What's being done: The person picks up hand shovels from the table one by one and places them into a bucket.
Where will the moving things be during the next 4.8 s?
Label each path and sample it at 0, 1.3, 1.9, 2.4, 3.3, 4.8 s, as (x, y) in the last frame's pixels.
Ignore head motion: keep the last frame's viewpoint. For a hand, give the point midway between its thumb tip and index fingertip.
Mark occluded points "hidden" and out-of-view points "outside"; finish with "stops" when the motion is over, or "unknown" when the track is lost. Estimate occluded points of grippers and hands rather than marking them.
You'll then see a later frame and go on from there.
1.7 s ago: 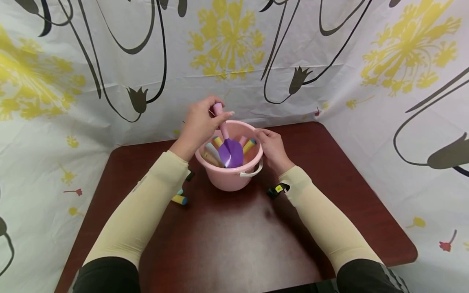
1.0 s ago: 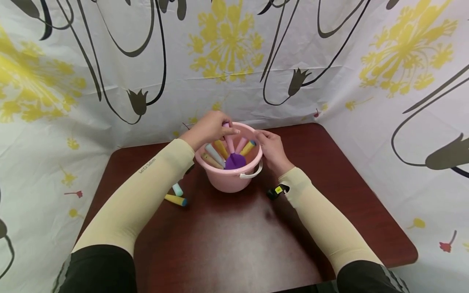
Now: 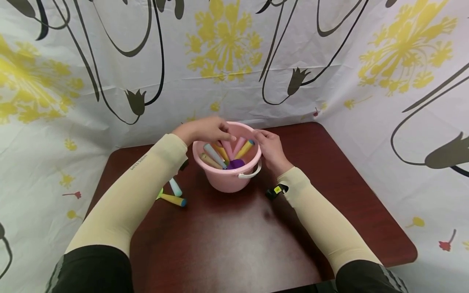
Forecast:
purple shovel with pink handle: (229, 154) (219, 165) stops
green shovel with yellow handle: (164, 196) (164, 196) (164, 196) (164, 196) (155, 190) (169, 184)
left hand: (235, 142) (221, 139) (189, 148) (187, 181) (187, 202) (183, 185)

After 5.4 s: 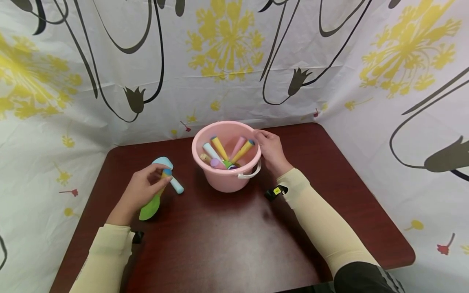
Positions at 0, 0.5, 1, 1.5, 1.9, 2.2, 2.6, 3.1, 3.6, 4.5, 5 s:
green shovel with yellow handle: (156, 197) (163, 194) (166, 188) (172, 162) (191, 137) (213, 129) (226, 135) (236, 142) (234, 144) (231, 146) (234, 157)
left hand: (174, 175) (168, 168) (162, 160) (170, 134) (202, 116) (225, 111) (241, 116) (244, 125) (242, 127) (240, 134) (244, 146)

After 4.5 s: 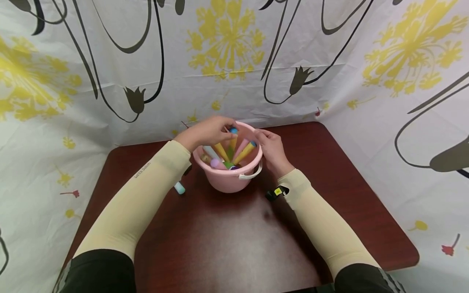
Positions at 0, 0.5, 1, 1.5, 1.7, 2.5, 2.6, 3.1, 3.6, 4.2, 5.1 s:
green shovel with yellow handle: (232, 146) (235, 156) stops
light blue shovel: (178, 186) (178, 186) (178, 186) (178, 186) (178, 186) (178, 186) (178, 186) (164, 169) (162, 168) (167, 167) (152, 162)
left hand: (242, 134) (245, 146) (242, 142) (218, 134) (205, 135) (183, 172) (182, 176) (187, 187) (192, 184) (192, 172) (173, 149)

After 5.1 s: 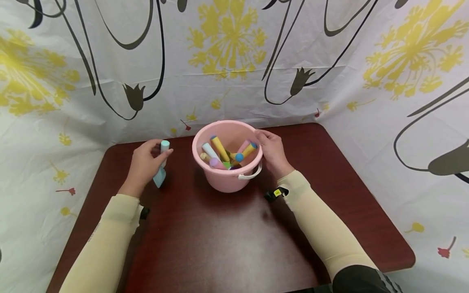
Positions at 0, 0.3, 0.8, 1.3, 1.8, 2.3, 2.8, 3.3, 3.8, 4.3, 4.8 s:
light blue shovel: (161, 165) (164, 160) (164, 151) (172, 127) (207, 118) (227, 137) (232, 147) (234, 155) (233, 159) (232, 160) (228, 162)
left hand: (173, 148) (167, 144) (162, 130) (169, 100) (210, 93) (227, 117) (230, 124) (235, 139) (233, 144) stops

